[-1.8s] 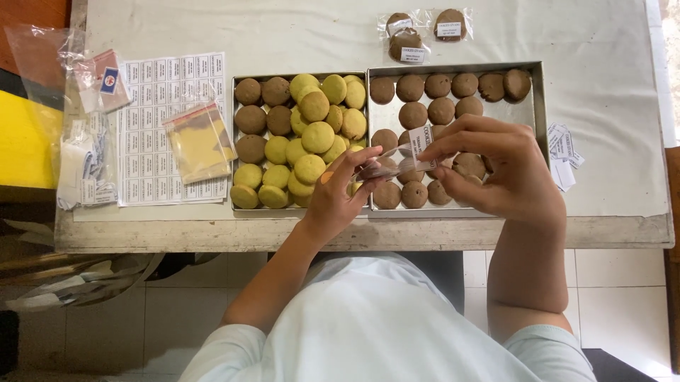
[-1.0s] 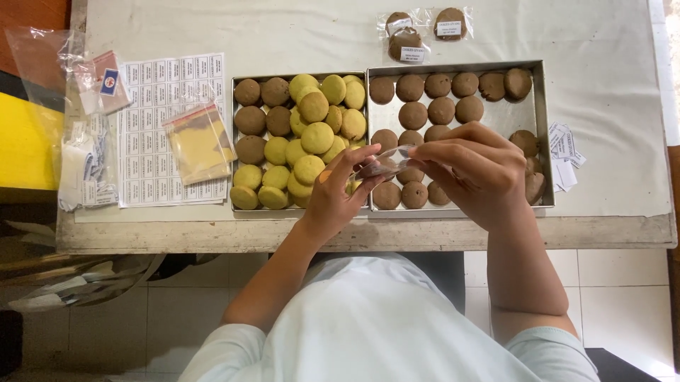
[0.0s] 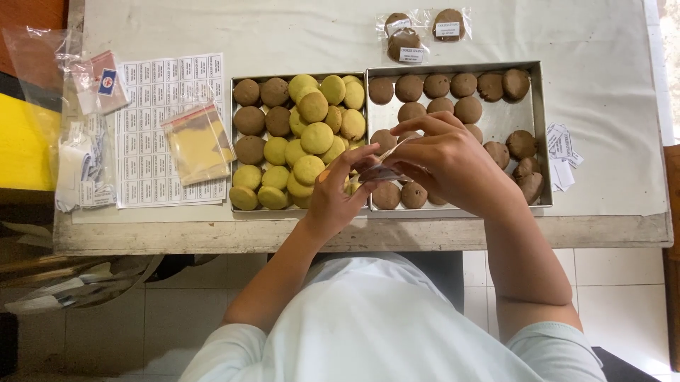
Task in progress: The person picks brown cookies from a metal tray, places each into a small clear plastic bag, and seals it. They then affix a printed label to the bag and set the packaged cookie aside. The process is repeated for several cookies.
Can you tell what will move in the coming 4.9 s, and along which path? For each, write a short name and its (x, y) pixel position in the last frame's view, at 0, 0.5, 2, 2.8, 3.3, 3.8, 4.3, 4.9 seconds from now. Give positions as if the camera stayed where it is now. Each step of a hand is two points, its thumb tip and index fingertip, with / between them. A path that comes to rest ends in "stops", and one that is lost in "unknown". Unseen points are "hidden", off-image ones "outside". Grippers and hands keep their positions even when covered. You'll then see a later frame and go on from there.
brown cookie in clear bag: (379, 171) (379, 170) (382, 172) (390, 177) (392, 161) (392, 161) (397, 159) (392, 154)
white printed label: (391, 152) hidden hidden (384, 190) (385, 164) (388, 164) (386, 169) (380, 171)
left hand: (383, 180)/(378, 144) (380, 182)/(367, 145) (385, 180)/(373, 159) (381, 177)/(401, 168) (366, 162)/(376, 148) (369, 161)/(379, 147) (371, 167)/(378, 149) (370, 168)/(370, 147)
right hand: (395, 162)/(395, 168) (403, 174)/(402, 162) (387, 183)/(386, 168) (391, 182)/(383, 157) (415, 180)/(416, 147) (410, 185)/(406, 156) (408, 193)/(401, 167) (429, 150)/(436, 146)

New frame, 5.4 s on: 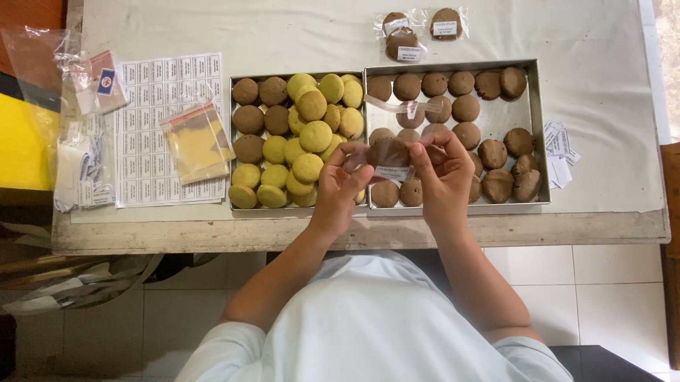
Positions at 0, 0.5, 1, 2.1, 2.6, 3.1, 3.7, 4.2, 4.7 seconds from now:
brown cookie in clear bag: (390, 156) (391, 161) (391, 157) (401, 162) (404, 168) (404, 160) (396, 149) stops
white printed label: (391, 173) (394, 177) (396, 171) (407, 176) (411, 183) (413, 177) (408, 160) stops
left hand: (372, 169)/(366, 149) (363, 144)/(365, 142) (364, 143)/(366, 136) (386, 161)/(386, 141) (388, 166)/(377, 153) (393, 167)/(402, 147) (389, 161)/(390, 136) (386, 160)/(386, 136) (394, 167)/(394, 141)
right hand: (413, 145)/(416, 147) (411, 148)/(419, 147) (414, 148)/(410, 143) (414, 160)/(425, 137) (416, 160)/(437, 133) (420, 147)/(445, 135) (426, 143)/(441, 138) (421, 145)/(439, 136) (428, 143)/(447, 135)

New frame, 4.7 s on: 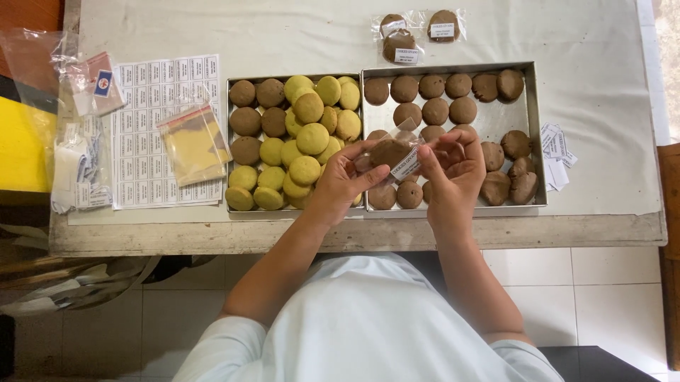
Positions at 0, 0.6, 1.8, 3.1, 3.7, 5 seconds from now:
brown cookie in clear bag: (392, 155) (393, 155) (444, 49) (442, 43) stops
white printed label: (406, 164) (403, 172) (450, 58) (448, 50) stops
small clear plastic bag: (193, 144) (193, 144) (193, 144) (175, 148) (327, 158) (363, 166)
left hand: (389, 170)/(389, 144) (388, 167)/(387, 153) (339, 165)/(345, 159) (158, 158)/(146, 156) (329, 170)/(323, 152) (373, 167)/(358, 136)
right hand: (423, 146)/(443, 138) (404, 151)/(419, 120) (449, 48)/(463, 30) (459, 144)/(473, 119) (403, 143)/(393, 121) (377, 173)/(380, 173)

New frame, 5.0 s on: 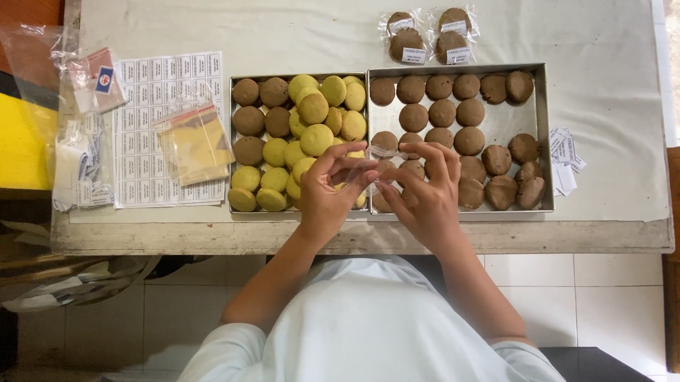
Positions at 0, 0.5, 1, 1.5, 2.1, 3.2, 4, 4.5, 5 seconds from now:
small clear plastic bag: (369, 173) (382, 177) (374, 172) (373, 170) (376, 171) (389, 167) (391, 185) stops
brown cookie: (523, 147) (523, 147) (523, 147) (522, 148) (531, 150) (450, 163) (389, 171) (393, 182) (390, 195)
left hand: (378, 174)/(363, 143) (381, 177)/(393, 163) (365, 165)/(376, 150) (360, 169)/(373, 152) (358, 171)/(370, 152) (369, 170)/(386, 149) (380, 184)/(395, 152) (388, 184)/(397, 142) (387, 176)/(374, 120)
right hand: (382, 180)/(385, 181) (391, 172)/(393, 178) (380, 187)/(383, 180) (533, 154)/(518, 129) (529, 154)/(526, 147) (460, 163)/(454, 147) (399, 176)/(396, 166) (391, 186)/(395, 168) (398, 171)/(399, 165)

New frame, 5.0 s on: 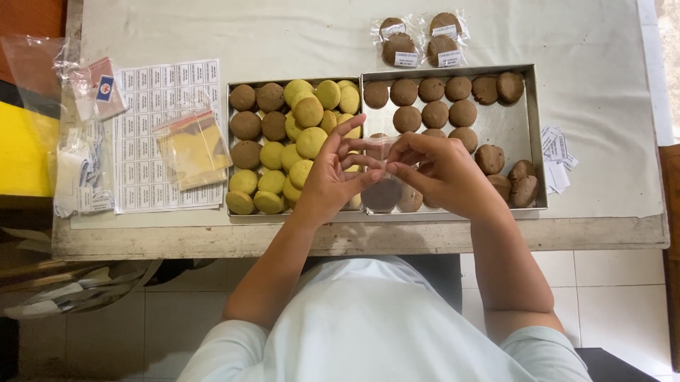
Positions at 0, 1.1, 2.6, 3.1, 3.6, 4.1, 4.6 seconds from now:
small clear plastic bag: (382, 178) (391, 195) (466, 14) (457, 30) (457, 30) stops
brown cookie: (381, 192) (391, 197) (466, 12) (457, 31) (457, 31) (457, 36) (458, 39)
left hand: (380, 175)/(367, 121) (381, 193)/(390, 158) (466, 305)/(509, 295) (484, 285)/(513, 288) (477, 275)/(501, 276) (475, 277)/(504, 278) (466, 279)/(485, 283)
right hand: (391, 170)/(391, 164) (391, 204)/(386, 159) (488, 7)/outside (481, 10)/(485, 13) (483, 9)/(488, 21) (482, 17)/(490, 28) (485, 18)/(491, 28)

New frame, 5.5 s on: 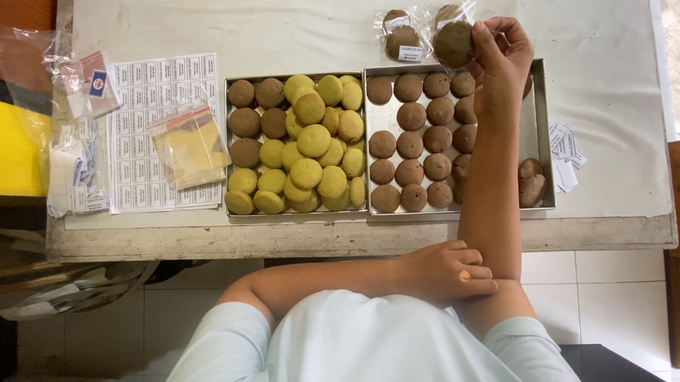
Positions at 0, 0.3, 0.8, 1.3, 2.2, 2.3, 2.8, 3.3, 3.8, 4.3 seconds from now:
small clear plastic bag: (454, 37) (447, 42) (448, 42) (420, 131) (383, 168) (383, 169) (378, 169) (383, 171) (401, 189) (404, 191)
brown cookie: (454, 45) (445, 49) (447, 50) (412, 145) (379, 187) (380, 188) (374, 187) (381, 189) (395, 204) (397, 205)
white printed label: hidden hidden hidden hidden (560, 140) (560, 140) (565, 141) (567, 121) (422, 147) (406, 187)
left hand: (459, 268)/(481, 286) (472, 274)/(502, 287) (463, 272)/(489, 287) (384, 164)/(342, 121) (363, 186)/(367, 167) (362, 188)/(366, 168) (356, 187)/(359, 167) (364, 187)/(369, 168) (382, 201)/(388, 184) (388, 204)/(393, 179)
right hand: (477, 24)/(486, 32) (466, 29)/(476, 37) (467, 31)/(478, 38) (415, 131)/(425, 122) (557, 145)/(554, 134) (557, 143)/(554, 137) (554, 142)/(560, 141) (575, 122)/(581, 124) (431, 149)/(437, 143) (414, 184)/(409, 169)

